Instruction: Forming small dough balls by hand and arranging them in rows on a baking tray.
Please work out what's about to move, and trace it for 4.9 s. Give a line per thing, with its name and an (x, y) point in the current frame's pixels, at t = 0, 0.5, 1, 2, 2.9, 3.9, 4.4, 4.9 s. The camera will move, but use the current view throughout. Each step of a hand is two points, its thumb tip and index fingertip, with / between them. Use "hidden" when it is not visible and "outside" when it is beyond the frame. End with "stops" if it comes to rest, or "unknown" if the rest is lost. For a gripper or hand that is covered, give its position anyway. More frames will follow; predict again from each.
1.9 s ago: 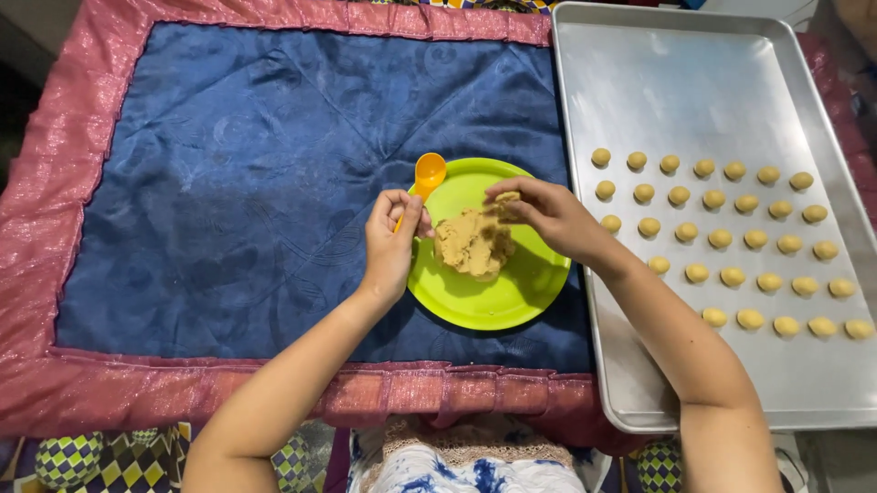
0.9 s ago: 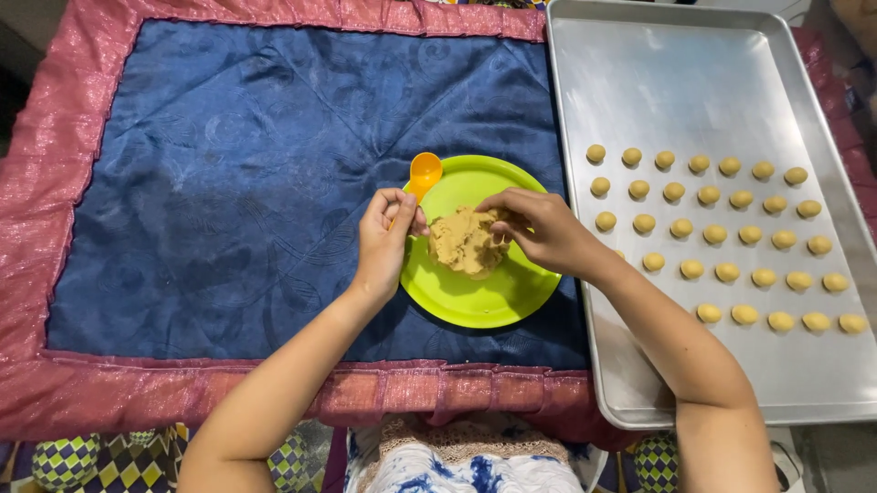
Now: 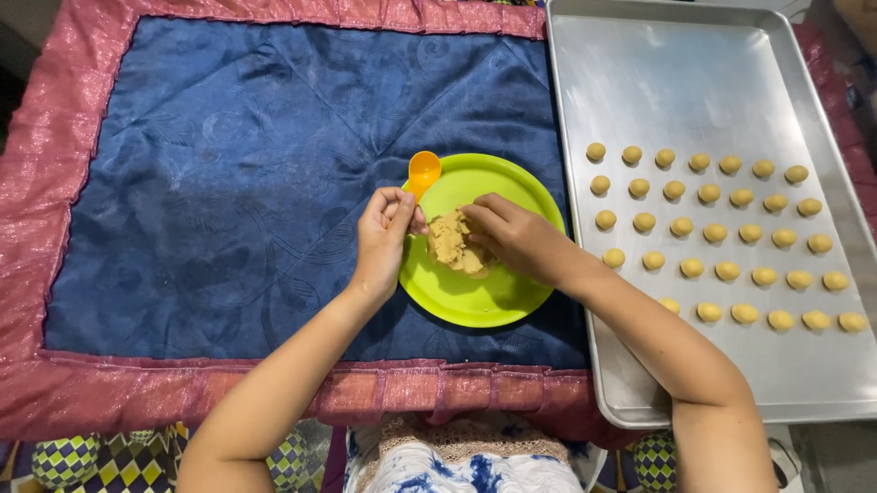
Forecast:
small piece of yellow dough: hidden hidden (500, 202) (510, 203) (511, 203) (486, 214) (511, 185) (519, 187)
right hand: (467, 232)/(459, 206) (476, 221)/(466, 211) (504, 206)/(489, 192) (501, 212)/(493, 208) (514, 204)/(486, 185) (480, 212)/(472, 203) (515, 186)/(496, 168) (513, 213)/(496, 168)

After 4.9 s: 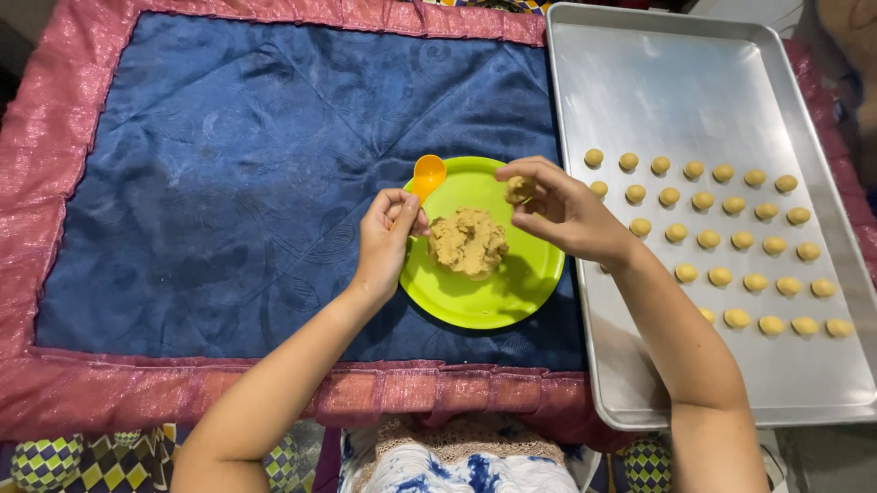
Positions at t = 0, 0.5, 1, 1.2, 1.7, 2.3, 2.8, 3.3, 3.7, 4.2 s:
orange measuring spoon: (419, 192) (422, 194) (448, 220) (451, 224) (464, 242) (467, 243) (470, 244) (468, 241) (461, 231) (459, 231)
small piece of yellow dough: (519, 190) (512, 195) (491, 210) (481, 211) (487, 224) (493, 228) (495, 229) (493, 229) (484, 216) (481, 216)
left hand: (413, 199)/(415, 200) (414, 199)/(417, 201) (448, 222)/(445, 222) (454, 228)/(451, 227) (465, 248)/(461, 243) (465, 249)/(463, 242) (466, 252)/(464, 245) (464, 250)/(462, 242) (458, 238)/(456, 231) (456, 239)/(453, 233)
right hand: (514, 216)/(497, 171) (514, 211)/(487, 174) (487, 226)/(475, 187) (474, 227)/(466, 187) (488, 227)/(468, 203) (481, 238)/(469, 221) (488, 231)/(471, 227) (482, 241)/(467, 215) (501, 199)/(485, 182) (505, 230)/(502, 224)

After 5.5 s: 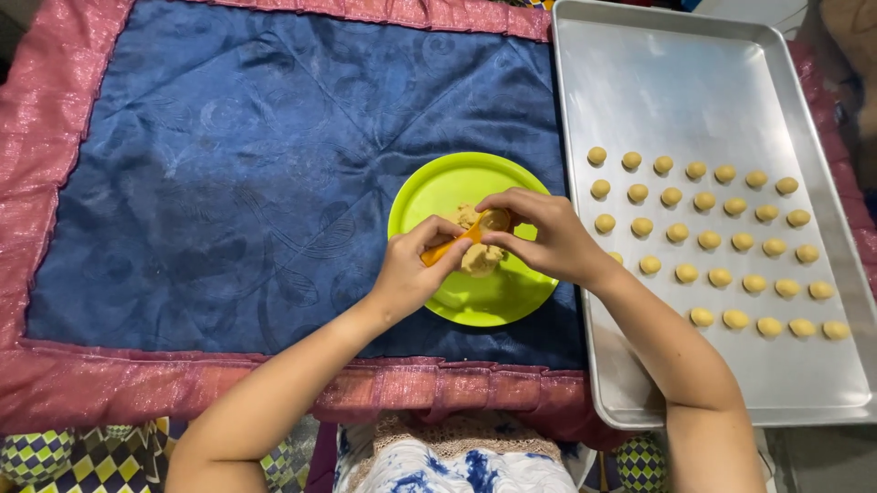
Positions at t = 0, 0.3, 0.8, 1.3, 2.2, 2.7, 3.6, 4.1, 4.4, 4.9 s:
orange measuring spoon: (469, 236) (470, 236) (467, 229) (514, 289) stops
small piece of yellow dough: (495, 220) (498, 223) (527, 194) (545, 201) hidden hidden hidden hidden hidden hidden
left hand: (466, 241)/(464, 236) (466, 244)/(466, 238) (466, 230)/(460, 231) (463, 221)/(463, 177) (558, 140)/(562, 108) (561, 172)/(591, 154) (613, 275)/(636, 216) (601, 260)/(638, 155) (611, 231)/(643, 205) (549, 173)/(618, 142)
right hand: (483, 241)/(476, 205) (482, 228)/(475, 206) (516, 198)/(514, 160) (532, 224)/(522, 173) (537, 260)/(584, 148) (558, 292)/(561, 178) (540, 287)/(537, 217) (543, 316)/(545, 209) (555, 300)/(564, 183) (535, 352)/(499, 233)

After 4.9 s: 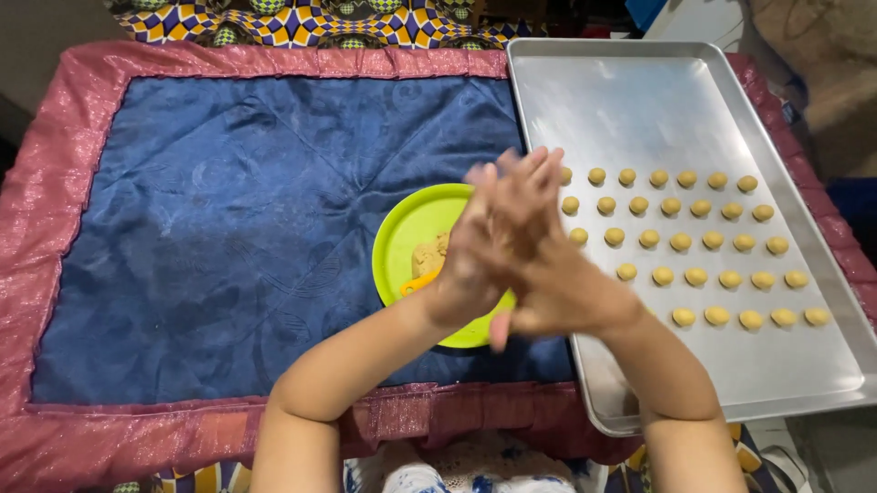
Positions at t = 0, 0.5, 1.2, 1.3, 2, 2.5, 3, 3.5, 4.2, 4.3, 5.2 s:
left hand: (481, 183)/(542, 152) (552, 282)/(557, 182) (485, 177)/(548, 154) (515, 194)/(570, 174) (511, 214)/(552, 176) (531, 195)/(586, 188) (558, 209)/(592, 182) (488, 185)/(573, 183) (555, 239)/(601, 208) (497, 185)/(573, 180) (519, 278)/(507, 167)
right hand: (487, 342)/(444, 239) (500, 379)/(428, 286) (497, 375)/(424, 288) (504, 354)/(446, 256) (484, 385)/(423, 292) (496, 368)/(439, 270) (504, 306)/(479, 195) (489, 303)/(469, 210) (501, 294)/(480, 193) (481, 272)/(465, 204) (493, 367)/(433, 263)

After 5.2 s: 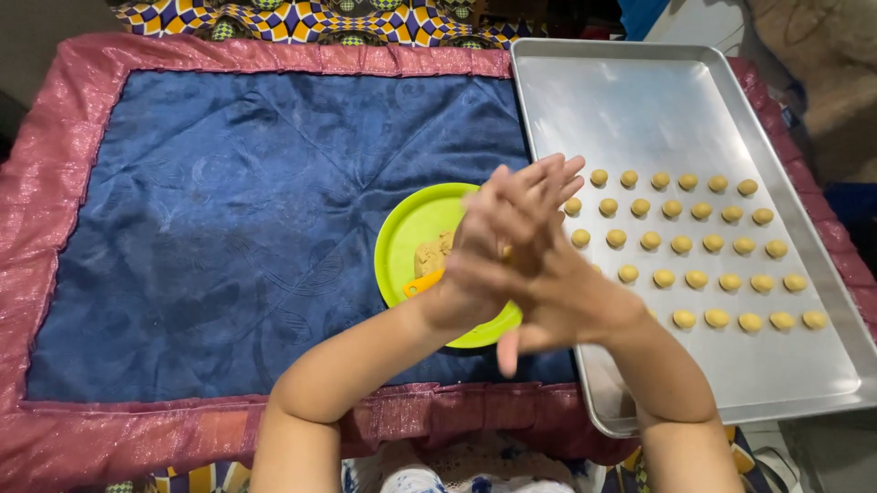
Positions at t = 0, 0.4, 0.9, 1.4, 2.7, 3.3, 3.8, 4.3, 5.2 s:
small piece of yellow dough: (506, 252) hidden hidden hidden hidden hidden hidden (495, 219) (548, 213)
left hand: (529, 280)/(519, 168) (509, 236)/(541, 161) (535, 214)/(575, 178) (558, 214)/(597, 194) (496, 233)/(560, 163) (558, 219)/(599, 203) (538, 209)/(579, 197) (494, 158)/(554, 152) (552, 223)/(573, 172)
right hand: (501, 369)/(441, 263) (495, 356)/(449, 244) (500, 328)/(463, 226) (515, 302)/(478, 203) (496, 309)/(466, 210) (510, 304)/(476, 204) (494, 254)/(482, 196) (493, 230)/(498, 177) (537, 213)/(550, 196)

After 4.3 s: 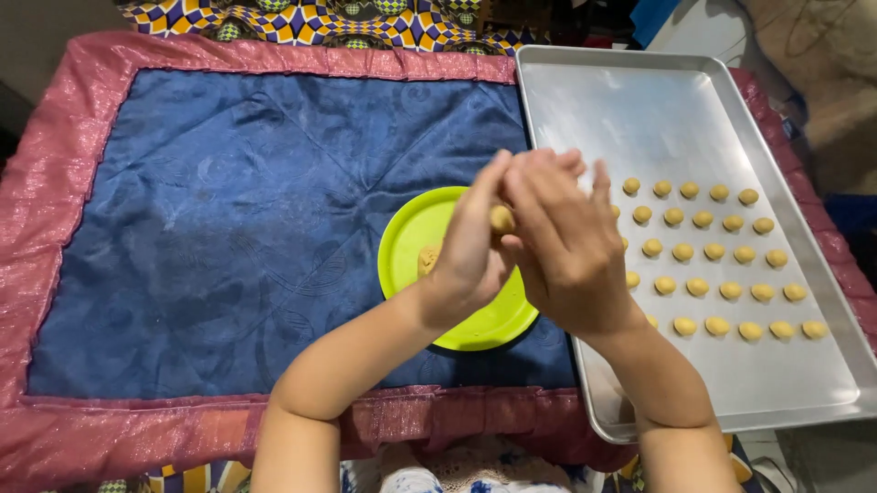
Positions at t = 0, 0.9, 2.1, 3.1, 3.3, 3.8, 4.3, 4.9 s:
small piece of yellow dough: (503, 219) (556, 213) (565, 218) (567, 226) (564, 225) (564, 222) (566, 226) (566, 231)
left hand: (503, 158)/(562, 153) (562, 223)/(582, 174) (560, 223)/(589, 180) (562, 230)/(593, 181) (566, 230)/(585, 188) (563, 223)/(590, 193) (566, 223)/(584, 191) (563, 230)/(590, 186)
right hand: (500, 229)/(507, 176) (544, 213)/(559, 197) (548, 207)/(575, 201) (545, 212)/(573, 204) (541, 215)/(568, 213) (546, 208)/(574, 206) (545, 212)/(571, 208) (545, 212)/(567, 210)

